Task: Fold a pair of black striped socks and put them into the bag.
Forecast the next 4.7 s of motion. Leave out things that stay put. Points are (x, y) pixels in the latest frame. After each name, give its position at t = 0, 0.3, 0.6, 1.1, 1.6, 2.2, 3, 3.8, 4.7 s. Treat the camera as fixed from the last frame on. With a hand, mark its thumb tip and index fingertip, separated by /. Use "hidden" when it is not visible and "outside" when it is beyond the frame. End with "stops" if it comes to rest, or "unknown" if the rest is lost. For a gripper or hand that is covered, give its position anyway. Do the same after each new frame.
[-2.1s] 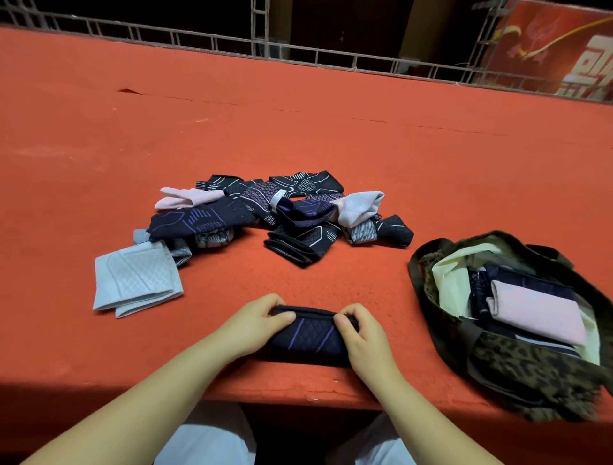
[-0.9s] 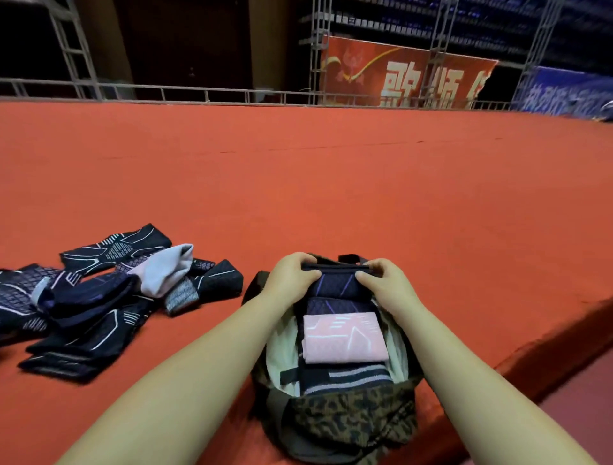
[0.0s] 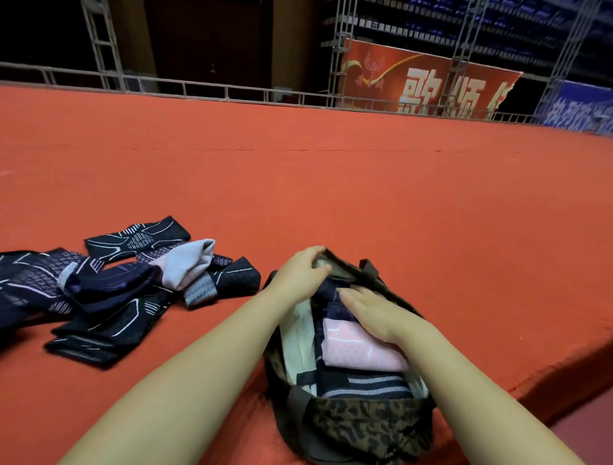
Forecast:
black sock with white pattern: (110, 331) (110, 331) (110, 331) (103, 332) outside (42, 327) outside outside (92, 463)
leopard-print tote bag: (347, 364) (348, 345) stops
left hand: (328, 263)/(325, 243) (263, 299)/(270, 294) (125, 351)/(128, 349) (33, 394)/(32, 397) outside outside/(18, 301) outside/(33, 419) outside (52, 452)/(35, 459)
right hand: (343, 291)/(331, 292) (300, 287)/(307, 301) (178, 321)/(191, 328) (103, 343)/(115, 342) (32, 293)/(37, 314) (82, 282)/(79, 303) (106, 403)/(133, 407) outside (137, 414)/(154, 418)

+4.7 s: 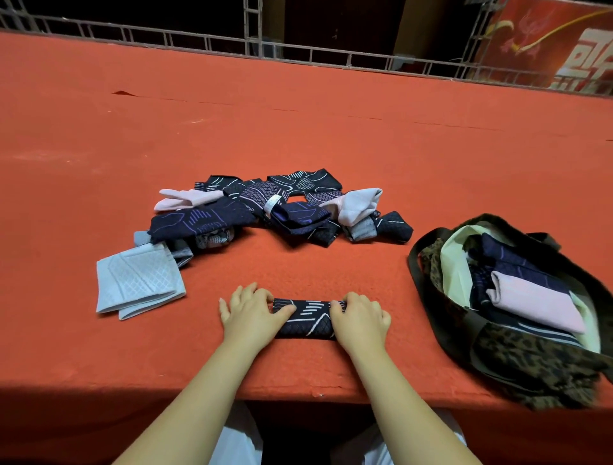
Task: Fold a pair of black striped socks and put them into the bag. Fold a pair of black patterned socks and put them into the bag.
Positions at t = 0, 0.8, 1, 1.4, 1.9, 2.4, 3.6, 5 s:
black sock with white pattern: (308, 319) (506, 288) (523, 267) (498, 264) (504, 243) (491, 245) (480, 245) (490, 243)
leopard-print tote bag: (515, 312) (515, 312) (515, 312) (485, 318) (497, 304) (494, 311) (508, 306) (456, 282)
left hand: (292, 302)/(276, 304) (507, 268)/(498, 273) (517, 233)/(511, 232) (514, 234)/(514, 227) (534, 198)/(514, 204) (496, 232)/(486, 220) (480, 206)/(465, 215) (252, 246)/(259, 251)
right hand: (338, 298)/(343, 307) (555, 270)/(549, 279) (569, 253)/(555, 268) (544, 245)/(534, 257) (548, 232)/(540, 241) (533, 228)/(533, 245) (493, 237)/(474, 236) (295, 219)/(296, 220)

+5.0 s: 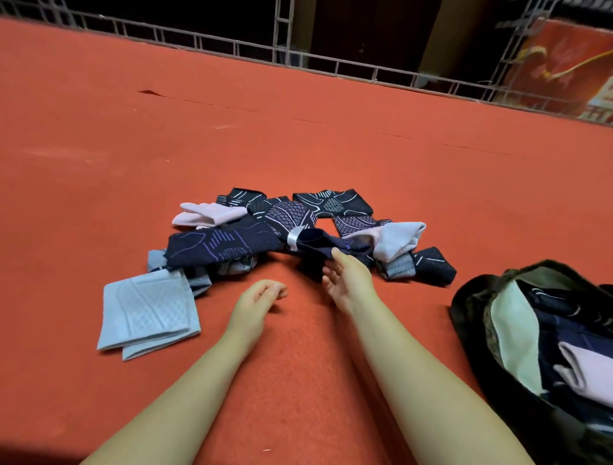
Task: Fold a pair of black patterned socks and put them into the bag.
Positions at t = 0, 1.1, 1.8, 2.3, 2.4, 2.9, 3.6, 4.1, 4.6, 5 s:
navy purple-patterned sock with white tag: (328, 247) (342, 231) (304, 358) (297, 342) (298, 343) (293, 345) (310, 353) (307, 354) (379, 353) (542, 344)
left hand: (282, 286)/(288, 289) (353, 165)/(361, 165) (287, 362)/(289, 326) (285, 405)/(288, 336) (280, 391)/(286, 336) (264, 342)/(275, 352) (286, 345)/(275, 312) (296, 346)/(273, 318) (398, 361)/(387, 324) (589, 351)/(587, 332)
right hand: (329, 252)/(330, 254) (400, 196)/(400, 191) (340, 333)/(342, 345) (315, 305)/(319, 302) (316, 317)/(315, 311) (300, 390)/(304, 361) (328, 325)/(343, 316) (328, 347)/(337, 337) (442, 346)/(440, 354) outside

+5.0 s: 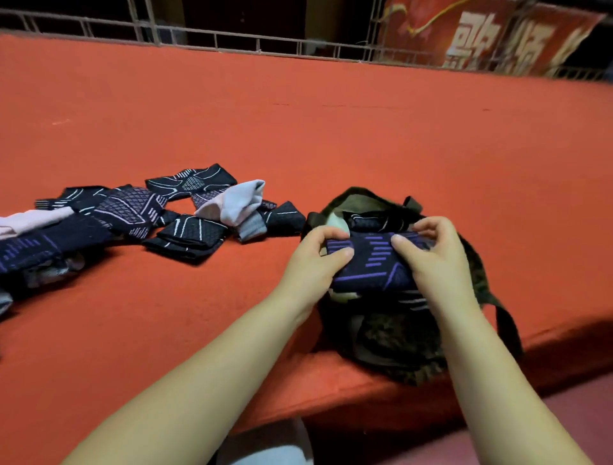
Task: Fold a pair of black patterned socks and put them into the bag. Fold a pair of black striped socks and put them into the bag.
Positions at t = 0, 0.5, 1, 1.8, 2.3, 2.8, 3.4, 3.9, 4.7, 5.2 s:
navy purple-patterned sock with white tag: (375, 262) (390, 247) (396, 246) stops
black sock with white stripes: (187, 239) (187, 239) (187, 239) (185, 238) (147, 282) (119, 214) (169, 360) (164, 358) (155, 362) (166, 378)
left hand: (355, 254)/(351, 239) (359, 241)/(362, 242) (265, 255)/(271, 251) (147, 273)/(151, 276) (144, 296)/(125, 262) (83, 148)/(95, 155) (135, 341)/(150, 341) (117, 378)/(127, 326) (126, 344)/(139, 365) (136, 365)/(133, 381)
right hand: (396, 234)/(412, 226) (414, 223)/(412, 222) (341, 239)/(337, 228) (199, 240)/(204, 246) (181, 255)/(180, 271) (161, 154)/(153, 149) (193, 322)/(194, 324) (188, 310)/(196, 308) (180, 385)/(175, 363) (200, 343)/(204, 347)

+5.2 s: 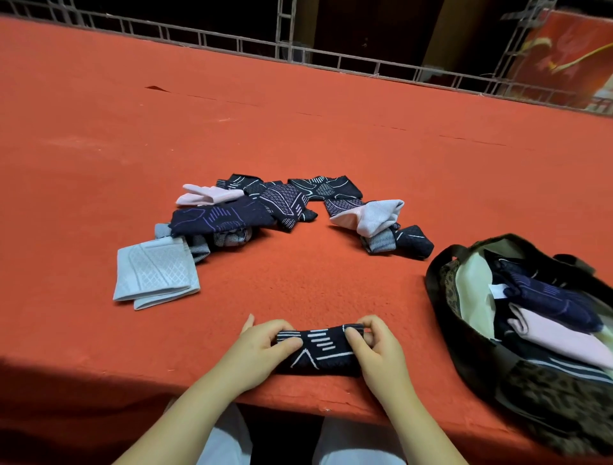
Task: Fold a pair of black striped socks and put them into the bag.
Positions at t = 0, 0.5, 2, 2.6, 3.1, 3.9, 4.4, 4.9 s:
black sock with white stripes: (320, 350) (310, 340) (514, 362) (519, 330) (540, 350) (581, 360) (568, 348) (557, 338)
leopard-print tote bag: (529, 337) (529, 337) (529, 337) (506, 334) (514, 333) (507, 334) (503, 329) (541, 344)
left hand: (300, 331)/(297, 343) (294, 316)/(286, 316) (520, 328)/(523, 326) (567, 399)/(560, 397) outside/(602, 384) outside/(593, 393) (559, 315)/(546, 326) (397, 278)/(388, 283)
right hand: (345, 331)/(349, 336) (340, 312)/(349, 323) (581, 366)/(575, 354) (581, 328)/(571, 327) (578, 339)/(574, 341) outside outside (435, 273)/(451, 294)

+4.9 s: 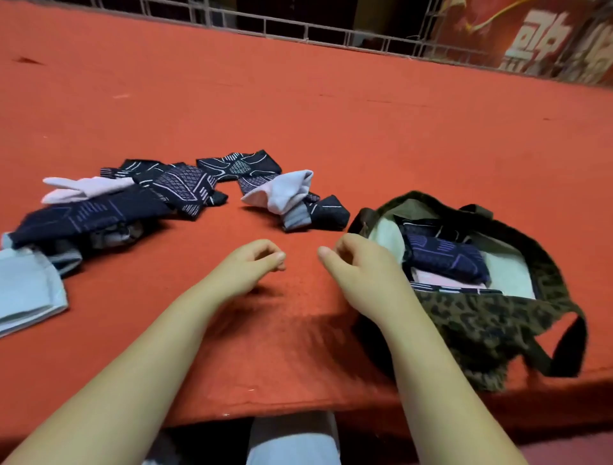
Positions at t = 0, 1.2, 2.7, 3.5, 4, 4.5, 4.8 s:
black patterned sock with gray cuff: (319, 214) (257, 243) (191, 300) (194, 342) (195, 343) (145, 325) (147, 339)
left hand: (288, 256)/(286, 262) (202, 255)/(211, 253) (153, 287)/(145, 301) (171, 302)/(167, 299) (113, 268)/(138, 274) (136, 258)/(148, 279) (110, 250)/(111, 267)
right hand: (318, 246)/(338, 266) (248, 257)/(250, 248) (211, 273)/(196, 290) (204, 296)/(179, 304) (231, 284)/(221, 307) (92, 374)/(137, 310) (152, 329)/(135, 338)

